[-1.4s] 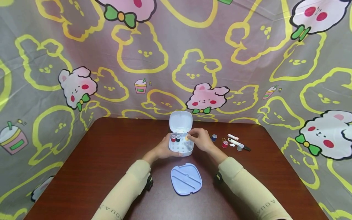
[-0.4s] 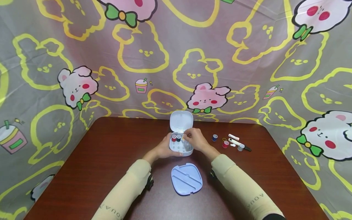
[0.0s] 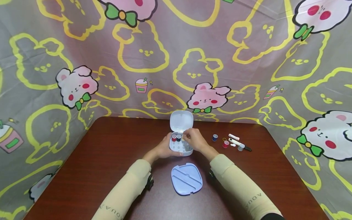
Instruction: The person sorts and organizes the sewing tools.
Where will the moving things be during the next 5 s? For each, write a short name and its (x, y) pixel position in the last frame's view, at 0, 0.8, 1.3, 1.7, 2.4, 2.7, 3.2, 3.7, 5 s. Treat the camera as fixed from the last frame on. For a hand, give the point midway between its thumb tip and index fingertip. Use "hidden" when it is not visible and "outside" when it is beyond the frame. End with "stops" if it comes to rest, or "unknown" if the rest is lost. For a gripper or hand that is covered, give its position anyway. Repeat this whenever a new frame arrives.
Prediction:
right hand: (182, 137) (183, 138) (181, 138) (182, 137) (186, 138) (189, 140) (193, 145) (200, 149) (228, 153)

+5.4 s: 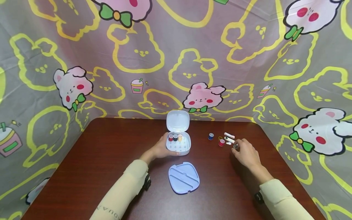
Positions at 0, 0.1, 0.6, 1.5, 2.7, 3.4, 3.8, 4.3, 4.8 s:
gray thread spool: (236, 145) (237, 145) (237, 144) (233, 147) (217, 147) (208, 144) (204, 143) (200, 141) (196, 141)
right hand: (234, 148) (236, 146) (236, 143) (234, 146) (218, 144) (209, 142) (205, 141) (200, 139) (197, 139)

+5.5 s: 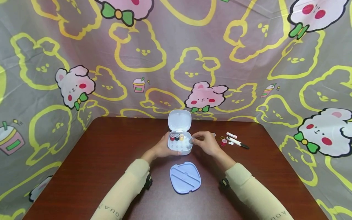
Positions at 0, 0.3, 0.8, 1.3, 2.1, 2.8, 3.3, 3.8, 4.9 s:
gray thread spool: (191, 141) (188, 140) (183, 139) (178, 138) (175, 139) (172, 140) stops
right hand: (191, 139) (188, 139) (182, 138) (176, 139) (173, 139) (172, 140) (172, 141) (173, 140) (184, 141)

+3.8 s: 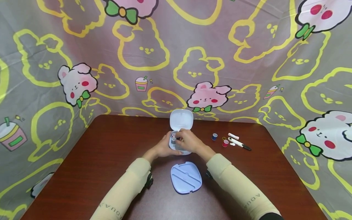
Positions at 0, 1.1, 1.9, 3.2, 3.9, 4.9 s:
right hand: (175, 140) (186, 141) (194, 145) (210, 146) (220, 144) (224, 142)

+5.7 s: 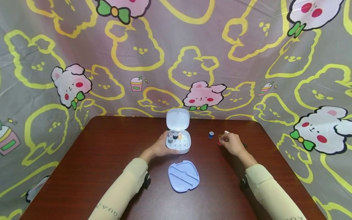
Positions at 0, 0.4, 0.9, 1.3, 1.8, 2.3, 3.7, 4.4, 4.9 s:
pink-red thread spool: (220, 142) (218, 142) (213, 142) (208, 140) (202, 139) (197, 138) (184, 138) (179, 138) (177, 138)
right hand: (220, 141) (219, 140) (214, 139) (210, 138) (203, 136) (198, 136) (185, 135) (178, 136) (176, 136)

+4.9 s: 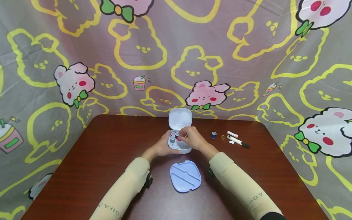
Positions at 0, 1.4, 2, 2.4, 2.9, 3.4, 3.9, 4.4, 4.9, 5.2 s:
right hand: (178, 136) (176, 139) (177, 139) (177, 140) (181, 140) (186, 140) (192, 142) (201, 142) (208, 140) (211, 137)

